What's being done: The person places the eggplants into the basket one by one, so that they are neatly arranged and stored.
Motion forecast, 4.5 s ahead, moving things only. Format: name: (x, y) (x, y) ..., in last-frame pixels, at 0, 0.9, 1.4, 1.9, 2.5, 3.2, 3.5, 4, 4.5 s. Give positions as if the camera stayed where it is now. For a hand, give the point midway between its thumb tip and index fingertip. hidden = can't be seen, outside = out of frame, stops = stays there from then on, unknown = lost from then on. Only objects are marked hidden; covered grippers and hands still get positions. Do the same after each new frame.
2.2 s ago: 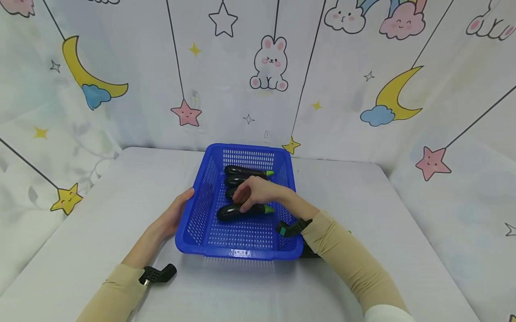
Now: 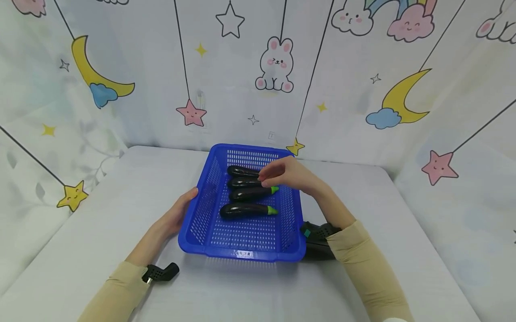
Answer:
right hand: (262, 181) (298, 195) (314, 201) (318, 209) (318, 219) (317, 228) stops

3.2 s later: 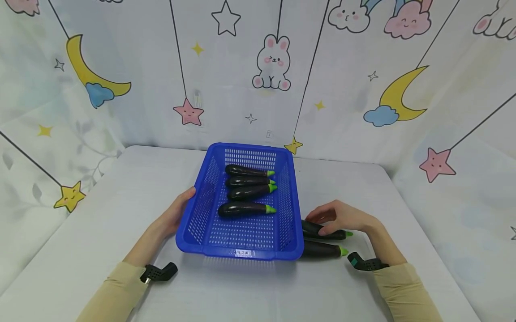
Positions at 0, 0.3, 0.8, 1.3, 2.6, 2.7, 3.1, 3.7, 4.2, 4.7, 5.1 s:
dark purple eggplant: (322, 232) (322, 231) (321, 228) (321, 227) (324, 223) (324, 222) (326, 217) (327, 212) (324, 211) (314, 208) (311, 208)
right hand: (315, 227) (315, 228) (313, 228) (313, 225) (318, 221) (318, 220) (323, 215) (328, 210) (323, 209) (314, 206) (311, 205)

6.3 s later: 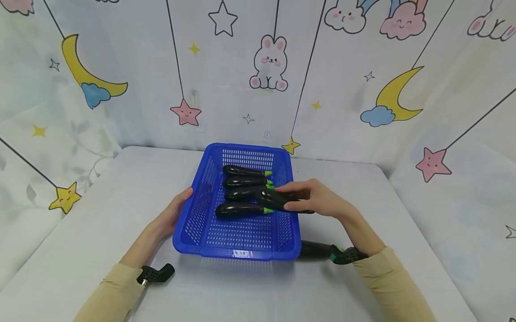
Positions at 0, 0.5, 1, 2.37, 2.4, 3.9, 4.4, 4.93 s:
dark purple eggplant: (285, 202) (271, 201) (256, 191) (229, 202) (229, 203) (242, 225) stops
right hand: (282, 201) (270, 201) (256, 191) (223, 201) (223, 202) (236, 223) (234, 212) (251, 199)

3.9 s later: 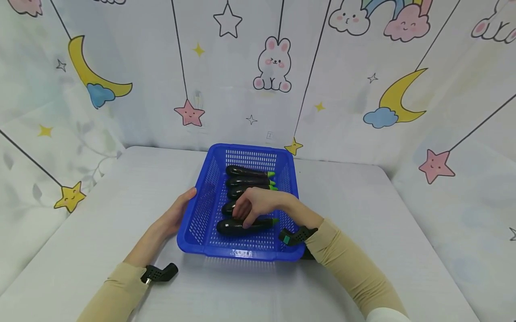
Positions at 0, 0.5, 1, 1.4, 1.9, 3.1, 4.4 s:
right hand: (239, 223) (237, 212) (254, 200) (273, 199) (290, 199) (313, 227) (300, 249)

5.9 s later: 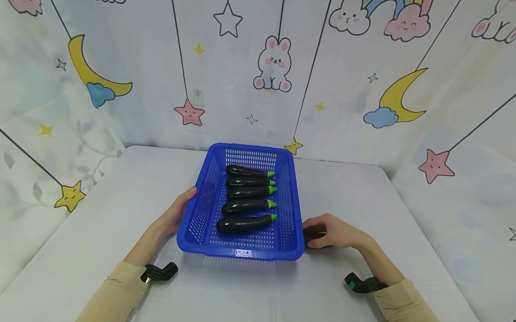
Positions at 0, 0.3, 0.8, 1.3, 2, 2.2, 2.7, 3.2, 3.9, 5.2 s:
dark purple eggplant: (317, 239) (319, 235) (327, 227) (328, 224) (312, 216) (304, 215) (292, 212) (277, 199) (251, 190) (240, 225)
right hand: (304, 240) (309, 233) (319, 224) (322, 219) (304, 211) (296, 211) (282, 207) (262, 194) (235, 185) (223, 224)

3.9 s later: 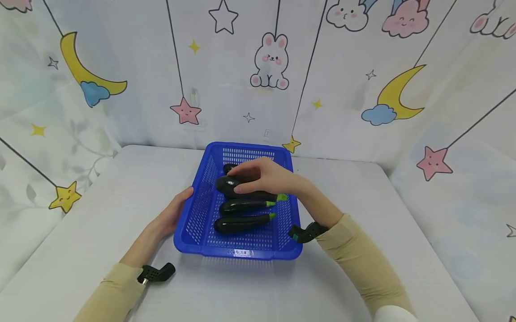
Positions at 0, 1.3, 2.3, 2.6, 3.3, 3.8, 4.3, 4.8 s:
dark purple eggplant: (248, 190) (237, 225) (243, 236) stops
right hand: (232, 185) (221, 224) (227, 236) (228, 237) (228, 220) (243, 202) (266, 194) (287, 191)

